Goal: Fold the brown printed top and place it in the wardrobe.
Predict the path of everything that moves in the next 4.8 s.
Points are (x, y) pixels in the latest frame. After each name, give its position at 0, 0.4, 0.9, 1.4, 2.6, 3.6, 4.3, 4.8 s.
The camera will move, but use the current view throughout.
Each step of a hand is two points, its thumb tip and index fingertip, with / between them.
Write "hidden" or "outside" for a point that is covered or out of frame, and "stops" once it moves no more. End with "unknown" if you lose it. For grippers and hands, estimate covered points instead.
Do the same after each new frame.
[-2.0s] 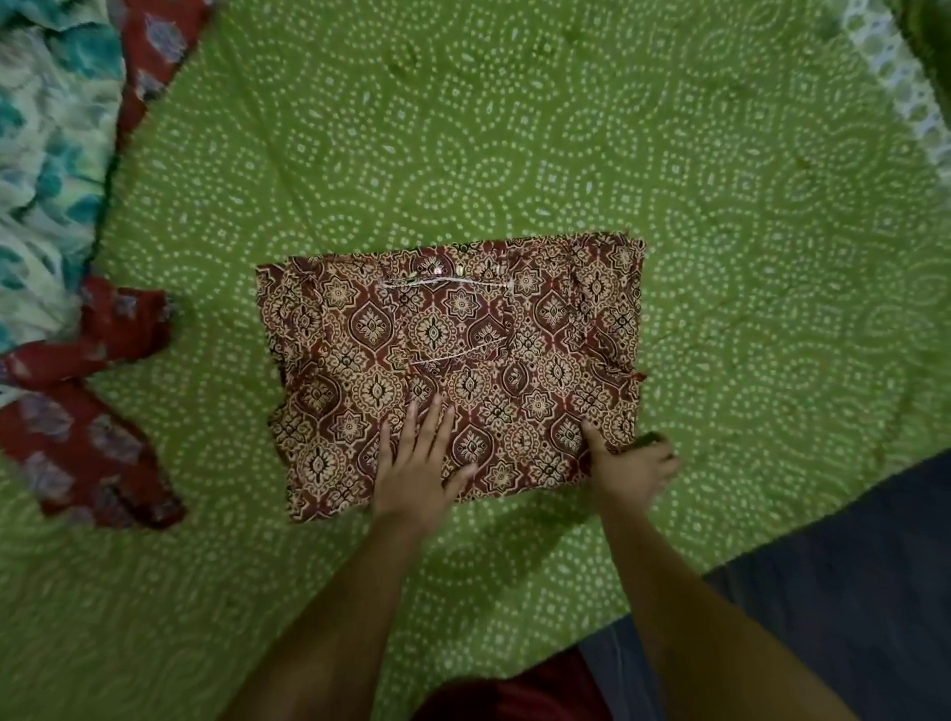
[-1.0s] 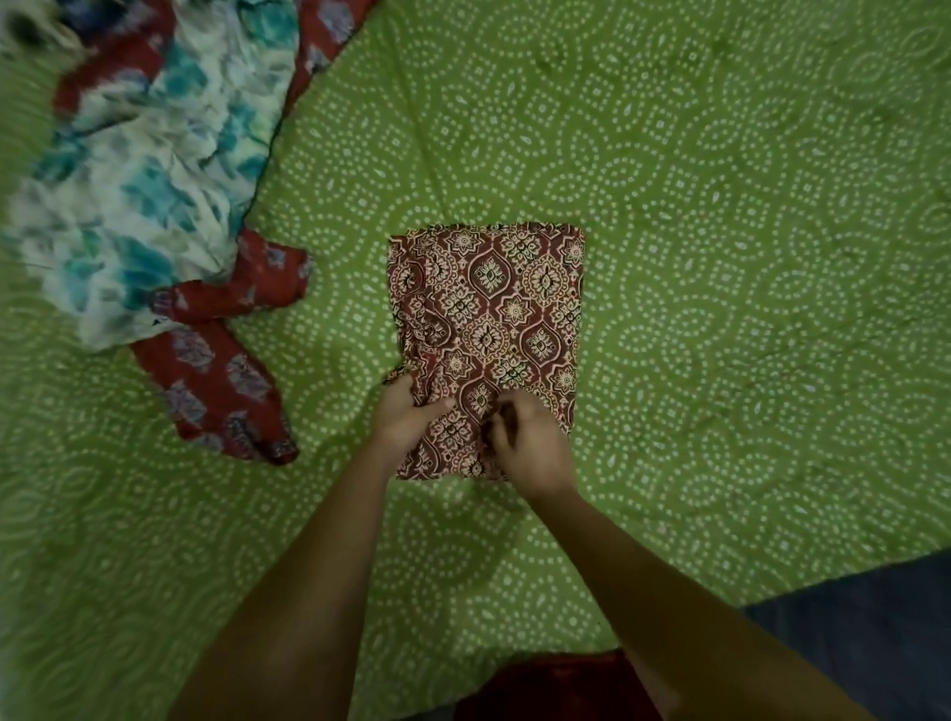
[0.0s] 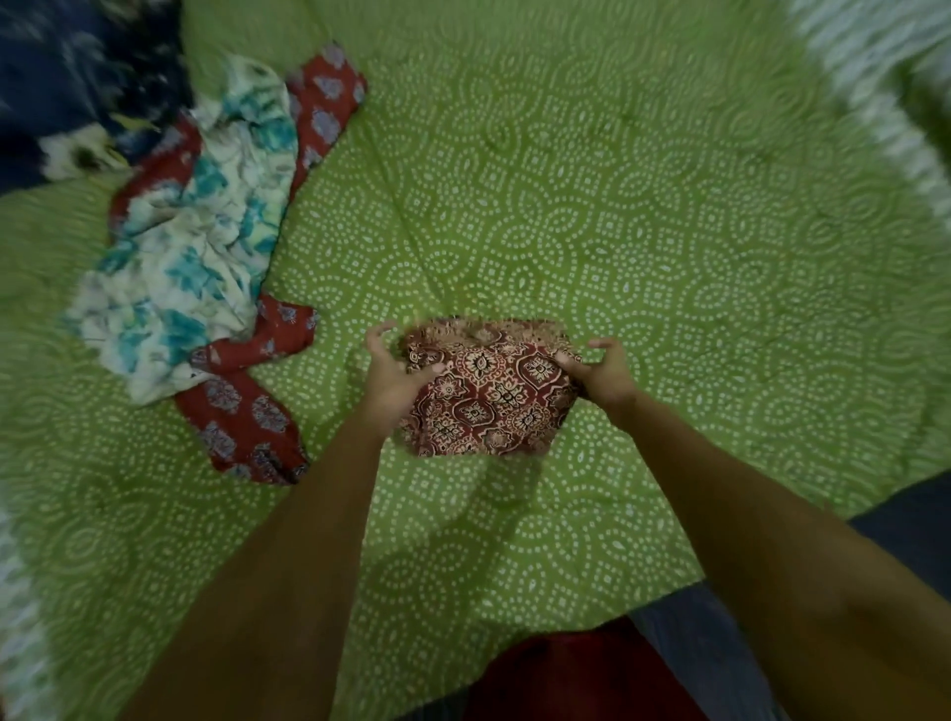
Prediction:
brown printed top: (487, 389) (598, 442) outside hidden hidden hidden hidden hidden
left hand: (443, 367)/(407, 333) (515, 429)/(524, 379) unknown
right hand: (556, 362)/(576, 349) (675, 469)/(674, 412) unknown

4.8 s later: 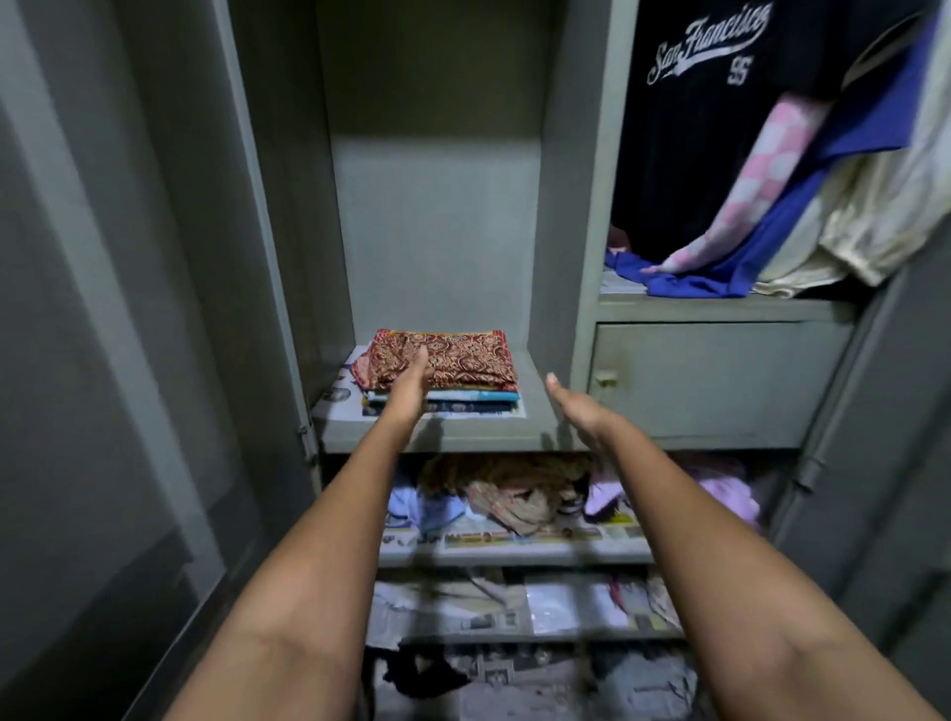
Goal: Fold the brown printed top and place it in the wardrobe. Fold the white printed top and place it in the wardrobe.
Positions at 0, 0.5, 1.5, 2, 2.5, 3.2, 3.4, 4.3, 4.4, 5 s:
left hand: (427, 346)/(430, 358) (623, 360)/(618, 379) unknown
right hand: (542, 377)/(552, 398) (847, 415)/(833, 434) unknown

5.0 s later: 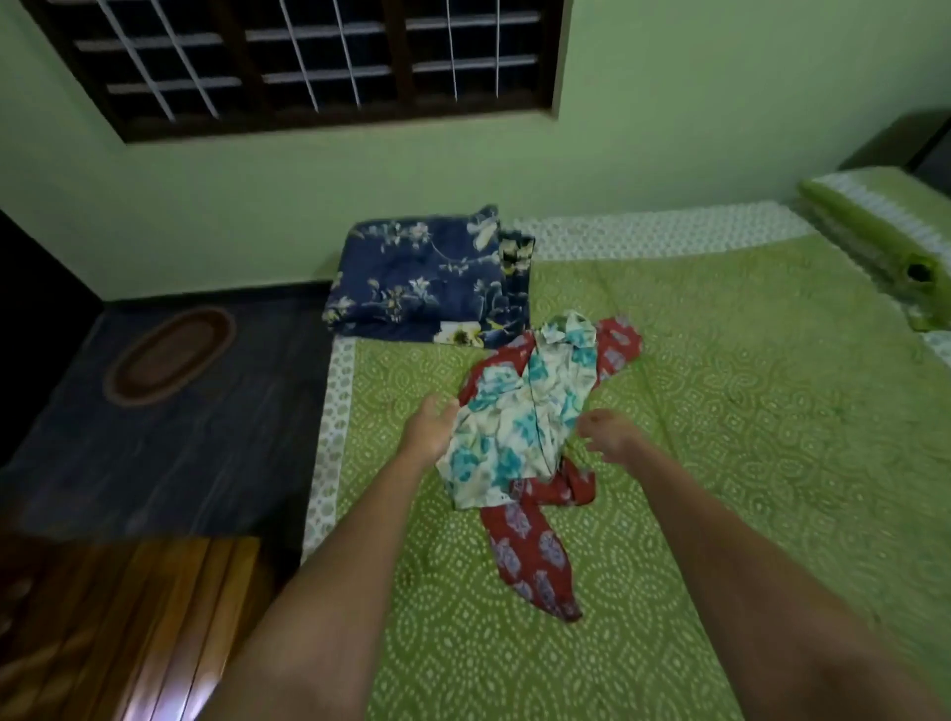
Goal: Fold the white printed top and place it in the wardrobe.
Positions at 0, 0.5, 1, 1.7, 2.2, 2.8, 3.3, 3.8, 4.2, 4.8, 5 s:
white top with teal floral print: (520, 413) (513, 419) (510, 410) (539, 402) (496, 456) (569, 459) (594, 432) (588, 392) (524, 426) (500, 469) (488, 478)
left hand: (454, 398)/(435, 393) (487, 505)/(478, 481) (483, 461)/(501, 415) (472, 228)/(498, 225) (25, 14)/outside (362, 114)/(494, 267) (790, 199)/(733, 108) outside (413, 250)/(350, 130) (297, 480)/(240, 469) (282, 472)/(242, 497)
right hand: (579, 426)/(582, 430) (546, 467)/(554, 467) (513, 456)/(512, 443) (581, 260)/(597, 254) (857, 375)/(816, 371) (690, 186)/(621, 111) (705, 394)/(686, 424) (727, 303)/(656, 349) (795, 284)/(752, 303) (736, 237)/(721, 246) (735, 242)/(699, 246)

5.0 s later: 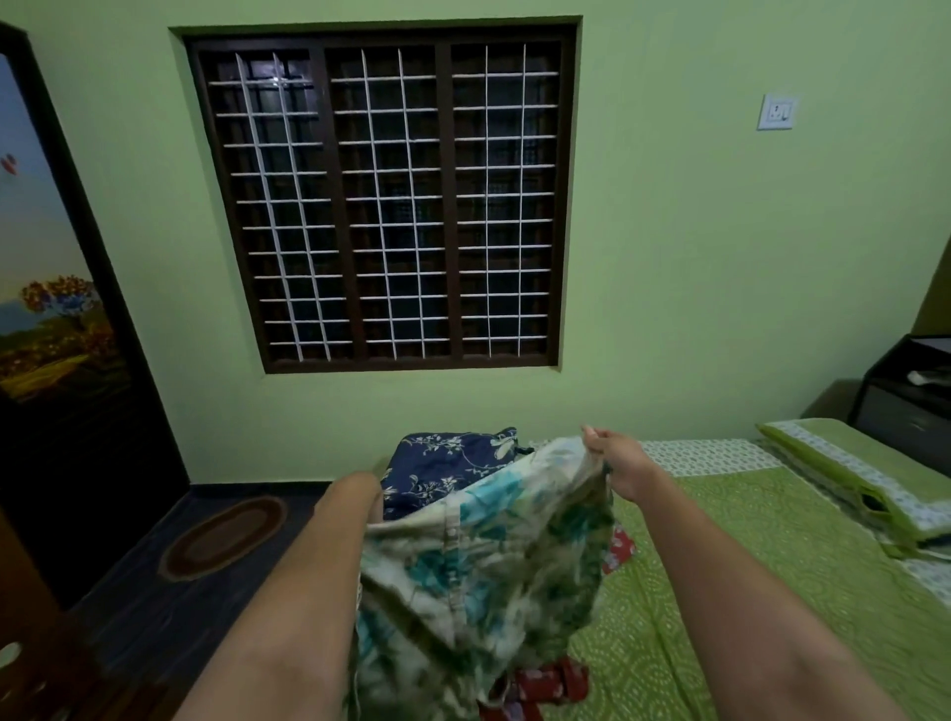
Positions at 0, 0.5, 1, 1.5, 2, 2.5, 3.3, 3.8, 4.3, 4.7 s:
white top with teal floral print: (475, 587) (500, 614) (497, 537) (501, 541) (515, 544) (519, 534) (588, 456) (562, 486) (552, 502) (716, 574)
left hand: (370, 523)/(348, 534) (354, 497)/(364, 511) (339, 385)/(355, 403) (359, 411)/(353, 422) (384, 424)/(383, 408) (380, 373)/(375, 376) (560, 264)/(562, 257) (531, 259)/(529, 265) (538, 330)/(543, 333) (658, 396)/(649, 403)
right hand: (583, 432)/(576, 436) (605, 510)/(614, 528) (624, 386)/(606, 408) (640, 411)/(650, 420) (646, 420)/(650, 401) (668, 373)/(688, 391) (560, 262)/(561, 262) (573, 290)/(579, 317) (663, 408)/(710, 424) (843, 490)/(871, 496)

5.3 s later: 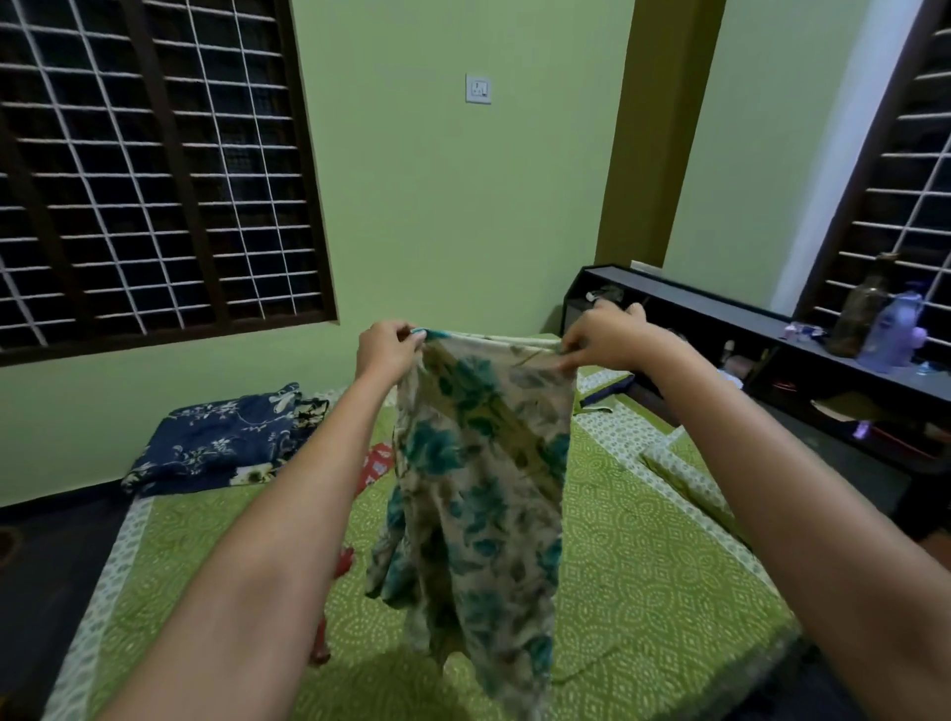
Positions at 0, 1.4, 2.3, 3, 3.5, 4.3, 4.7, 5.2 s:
white top with teal floral print: (483, 505) (497, 414) (498, 526) (514, 582) (511, 582) (511, 572) (514, 576) (511, 584)
left hand: (425, 328)/(417, 332) (475, 460)/(479, 455) (485, 613)/(489, 618) (500, 550)/(499, 540) (469, 501)/(455, 495) (481, 524)/(460, 511) (500, 546)/(493, 531) (440, 543)/(435, 565)
right hand: (550, 361)/(566, 356) (562, 456)/(554, 452) (549, 622)/(544, 625) (541, 532)/(540, 531) (526, 492)/(534, 487) (529, 499)/(535, 485) (523, 554)/(528, 537) (501, 559)/(499, 550)

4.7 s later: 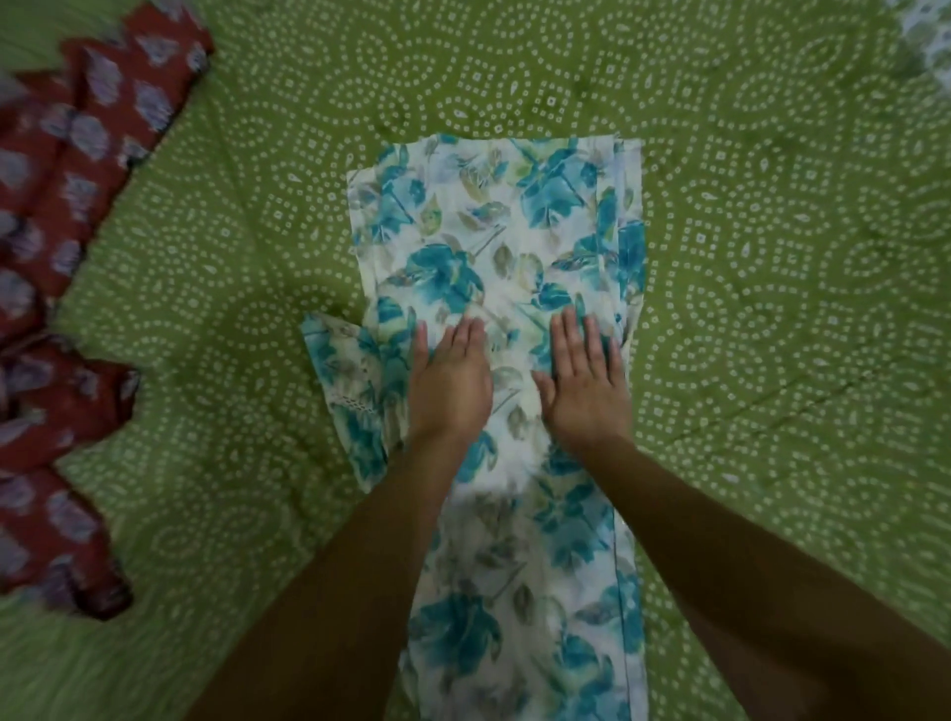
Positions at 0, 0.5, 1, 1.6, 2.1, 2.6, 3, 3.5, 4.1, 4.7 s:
white top with teal floral print: (513, 431) (504, 459) (481, 451) (453, 461) (480, 439) (482, 439) (483, 444) (455, 461) (458, 459) (463, 455)
left hand: (484, 356)/(470, 310) (329, 353)/(335, 386) (236, 421)/(222, 432) (193, 532)/(188, 512) (341, 347)/(349, 328) (300, 392)/(282, 389) (223, 429)/(209, 430) (226, 478)/(246, 497) (251, 449)/(274, 437) (193, 439)/(240, 404)
right hand: (543, 366)/(562, 318) (480, 410)/(480, 378) (297, 443)/(327, 410) (178, 579)/(213, 543) (372, 403)/(380, 405) (386, 410)/(394, 408) (327, 458)/(361, 428) (270, 535)/(268, 510) (242, 561)/(249, 527) (242, 572)/(244, 548)

